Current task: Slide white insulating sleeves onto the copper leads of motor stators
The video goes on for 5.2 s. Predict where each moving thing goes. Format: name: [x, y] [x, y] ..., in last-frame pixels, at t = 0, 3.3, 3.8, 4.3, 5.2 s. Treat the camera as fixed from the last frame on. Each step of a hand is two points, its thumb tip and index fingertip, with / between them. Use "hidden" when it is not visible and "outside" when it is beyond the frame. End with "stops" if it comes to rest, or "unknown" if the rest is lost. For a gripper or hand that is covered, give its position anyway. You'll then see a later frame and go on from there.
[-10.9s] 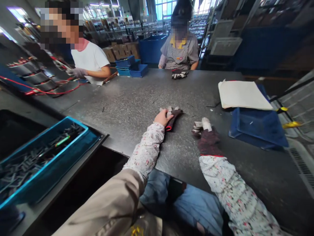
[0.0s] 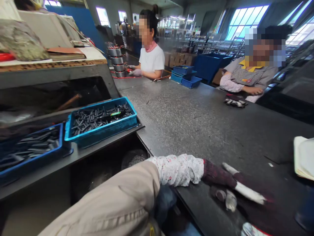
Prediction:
maroon work glove with white fingertips: hidden [219, 154] [216, 152] [213, 150] [187, 128]

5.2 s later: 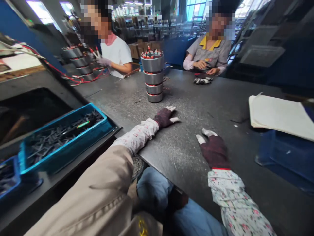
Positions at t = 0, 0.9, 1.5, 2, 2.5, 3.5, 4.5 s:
maroon work glove with white fingertips: [165, 117] [172, 116] [200, 118] [143, 104] [141, 102] [133, 109] [120, 165]
left hand: [175, 118]/[172, 107] [185, 117]/[176, 109] [211, 112]/[198, 101] [147, 100]/[137, 94] [148, 101]/[144, 96] [140, 103]/[130, 96] [132, 157]/[131, 144]
right hand: [198, 136]/[202, 131] [197, 133]/[199, 131] [212, 132]/[213, 128] [208, 132]/[210, 129] [206, 133]/[206, 132] [205, 133]/[204, 132] [199, 133]/[198, 132]

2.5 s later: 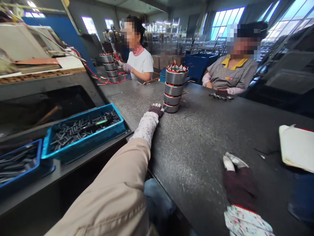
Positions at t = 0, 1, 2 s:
maroon work glove with white fingertips: [156, 110] [148, 115] [126, 170]
left hand: [163, 110]/[160, 104] [156, 111]/[148, 103] [138, 164]/[141, 150]
right hand: [225, 159]/[224, 157] [223, 158]/[222, 156] [216, 157]/[214, 154]

